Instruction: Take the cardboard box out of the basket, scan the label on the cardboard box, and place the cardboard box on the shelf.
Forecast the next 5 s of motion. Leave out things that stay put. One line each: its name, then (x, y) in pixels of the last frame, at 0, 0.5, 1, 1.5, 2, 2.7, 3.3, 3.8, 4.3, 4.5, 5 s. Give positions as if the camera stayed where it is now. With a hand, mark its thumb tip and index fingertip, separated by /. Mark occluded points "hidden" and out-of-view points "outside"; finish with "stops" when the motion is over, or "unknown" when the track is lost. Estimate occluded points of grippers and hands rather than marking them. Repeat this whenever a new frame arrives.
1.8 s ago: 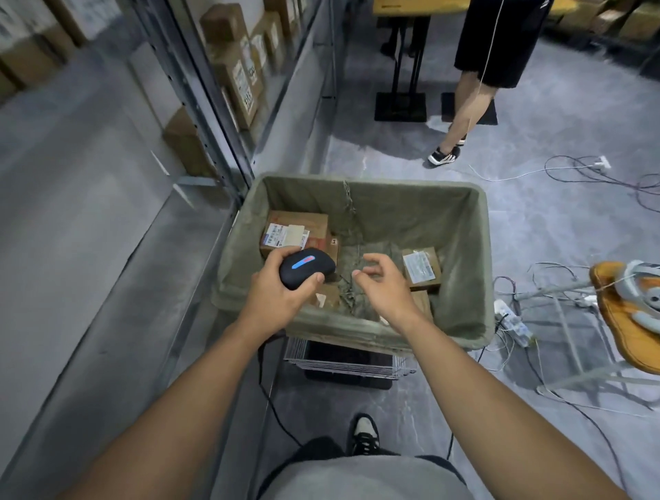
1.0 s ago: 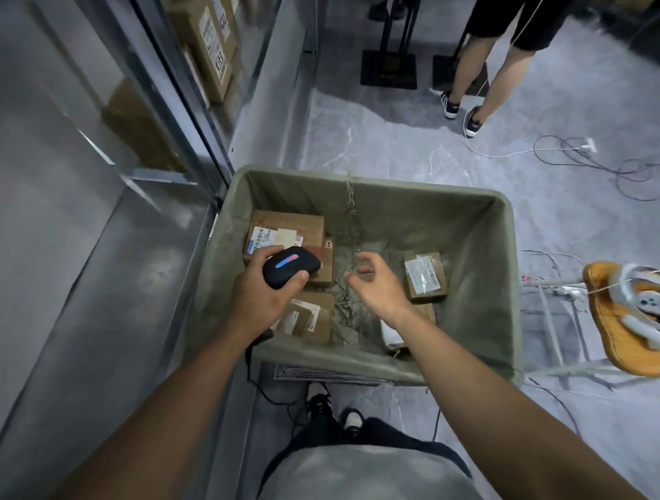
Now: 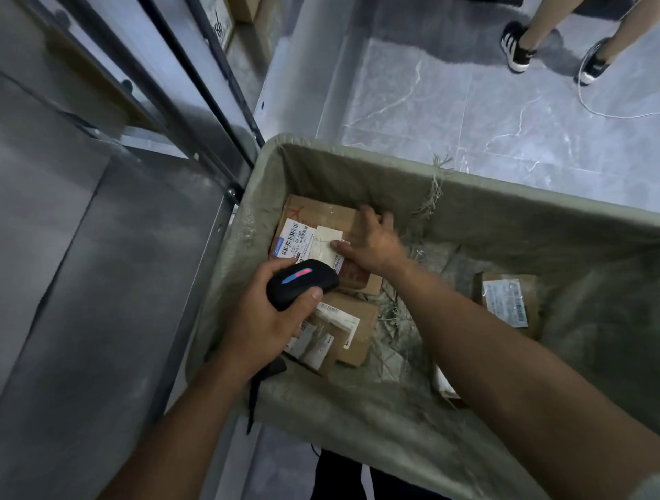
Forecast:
black handheld barcode scanner: (302, 282) (302, 286) (293, 309) (283, 320) (245, 353) outside hidden hidden hidden hidden hidden
cardboard box with red print and white label: (326, 239) (321, 246) (325, 264) (333, 268) (351, 274) (456, 407) hidden hidden hidden hidden hidden
left hand: (313, 292)/(297, 264) (313, 295)/(295, 265) (306, 320)/(288, 288) (301, 334)/(278, 298) (262, 381)/(243, 317) outside unknown
right hand: (331, 244)/(361, 208) (331, 256)/(355, 221) (345, 270)/(365, 239) (366, 274)/(382, 246) (396, 290)/(427, 247) (515, 395)/(578, 327) outside unknown

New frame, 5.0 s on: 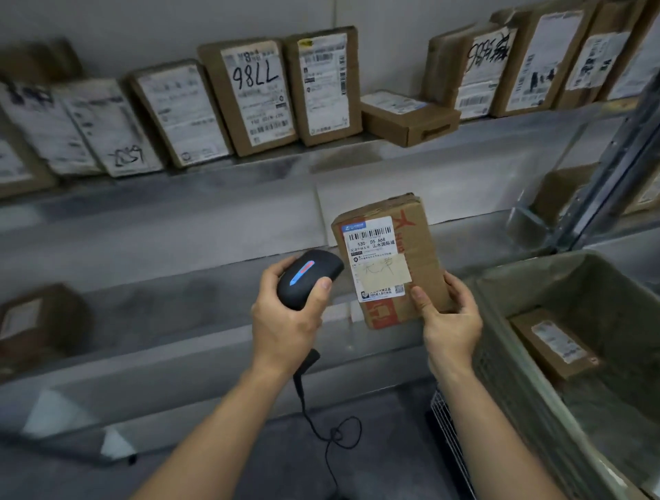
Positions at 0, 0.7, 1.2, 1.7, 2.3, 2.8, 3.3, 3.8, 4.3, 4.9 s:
black handheld barcode scanner: (308, 277) outside outside outside outside outside outside (33, 322) (179, 314) (326, 336)
cardboard box with red print and white label: (388, 261) (187, 305) (110, 316) (104, 310) (96, 308) (84, 307) (81, 308) (78, 305) (78, 305) hidden
left hand: (325, 279)/(301, 260) (17, 408)/outside outside outside outside outside outside (36, 321)/(42, 307) (184, 323)/(186, 303) (330, 351)/(333, 320)
right hand: (413, 287)/(440, 273) (196, 328)/(222, 306) (104, 338)/(138, 314) (98, 324)/(126, 308) (87, 315)/(116, 303) (80, 307)/(99, 296) (75, 310)/(95, 293) (129, 314)/(145, 301) (239, 340)/(260, 330) (395, 392)/(420, 388)

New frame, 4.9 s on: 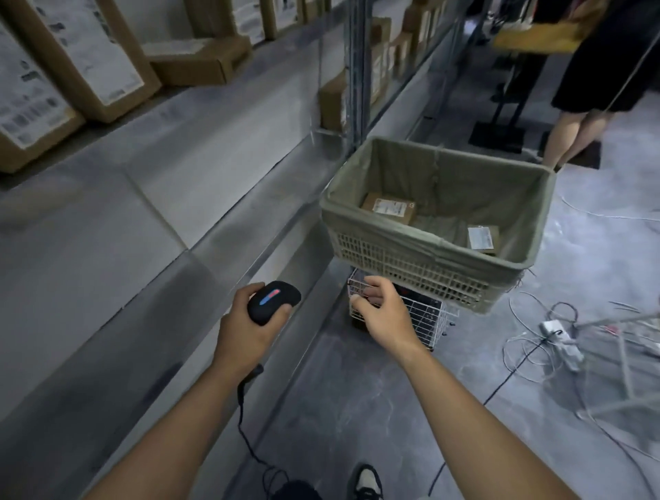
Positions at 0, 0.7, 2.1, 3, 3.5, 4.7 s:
black handheld barcode scanner: (273, 301) (352, 217) (379, 163) (383, 170) (383, 170) (375, 122)
plain brown cardboard box with white label: (389, 209) (389, 209) (389, 209) (386, 208) (388, 207) (392, 137)
left hand: (289, 306)/(267, 286) (362, 225)/(351, 206) (386, 166)/(377, 156) (390, 169)/(382, 170) (391, 169)/(381, 169) (385, 132)/(375, 112)
right hand: (353, 295)/(362, 280) (418, 227)/(428, 220) (411, 189)/(419, 180) (397, 219)/(405, 198) (400, 222)/(407, 196) (412, 161)/(423, 113)

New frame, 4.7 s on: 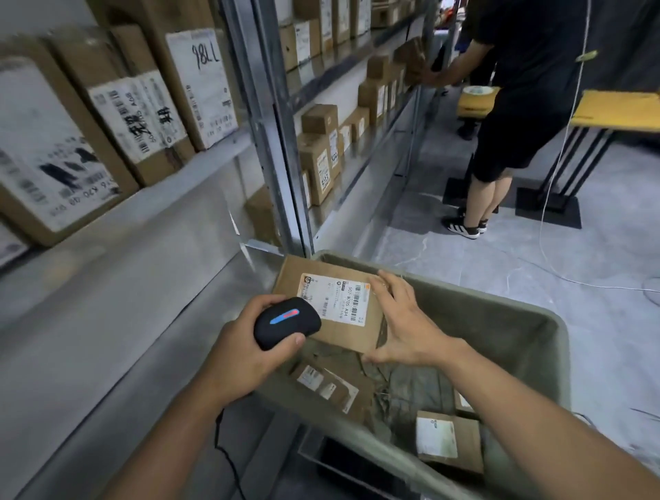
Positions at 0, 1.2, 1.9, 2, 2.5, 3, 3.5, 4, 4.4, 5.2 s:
black handheld barcode scanner: (287, 322) (206, 385) (166, 457) (164, 466) outside hidden hidden hidden hidden hidden
plain brown cardboard box with white label: (330, 303) (259, 348) (222, 402) (218, 412) outside outside hidden hidden hidden hidden
left hand: (303, 339)/(287, 302) (224, 424)/(214, 339) outside/(177, 399) outside/(173, 408) outside unknown
right hand: (358, 360)/(372, 272) (311, 407)/(297, 283) (291, 448)/(258, 324) (290, 455)/(251, 330) outside/(185, 411) outside outside unknown

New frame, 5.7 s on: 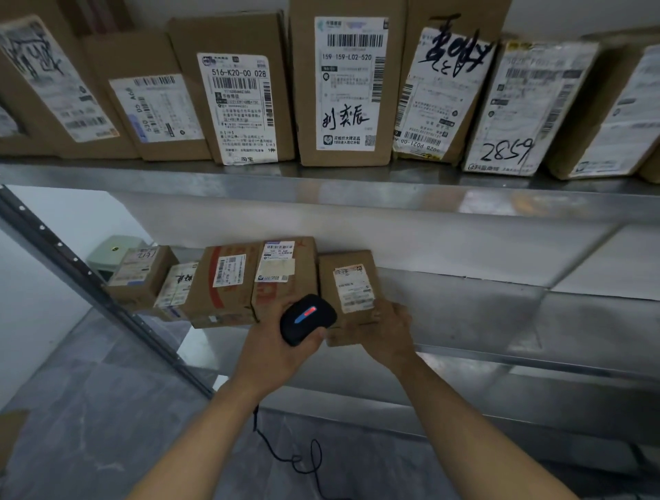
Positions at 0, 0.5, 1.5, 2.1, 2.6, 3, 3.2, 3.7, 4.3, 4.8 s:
black handheld barcode scanner: (307, 319) (336, 319) outside outside outside outside outside outside outside outside
left hand: (323, 332)/(303, 300) (353, 333)/(334, 299) outside outside outside outside outside outside outside outside
right hand: (336, 328)/(367, 303) (385, 322)/(397, 304) outside outside outside outside outside outside outside outside

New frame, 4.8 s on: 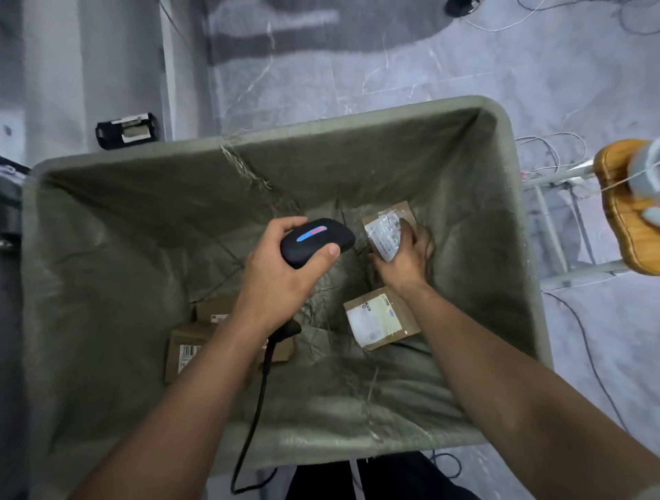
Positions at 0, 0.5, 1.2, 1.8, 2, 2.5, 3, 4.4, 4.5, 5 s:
black handheld barcode scanner: (316, 240) (313, 241) (231, 308) outside hidden hidden hidden hidden hidden hidden
small cardboard box with taped label: (391, 233) (391, 232) (325, 230) (150, 323) (49, 412) outside outside hidden hidden hidden
left hand: (334, 245)/(309, 223) (330, 245)/(307, 222) (264, 327)/(218, 273) outside unknown
right hand: (370, 257)/(403, 224) (372, 260)/(407, 218) (327, 290)/(349, 197) (179, 428)/(153, 267) outside/(12, 365) unknown

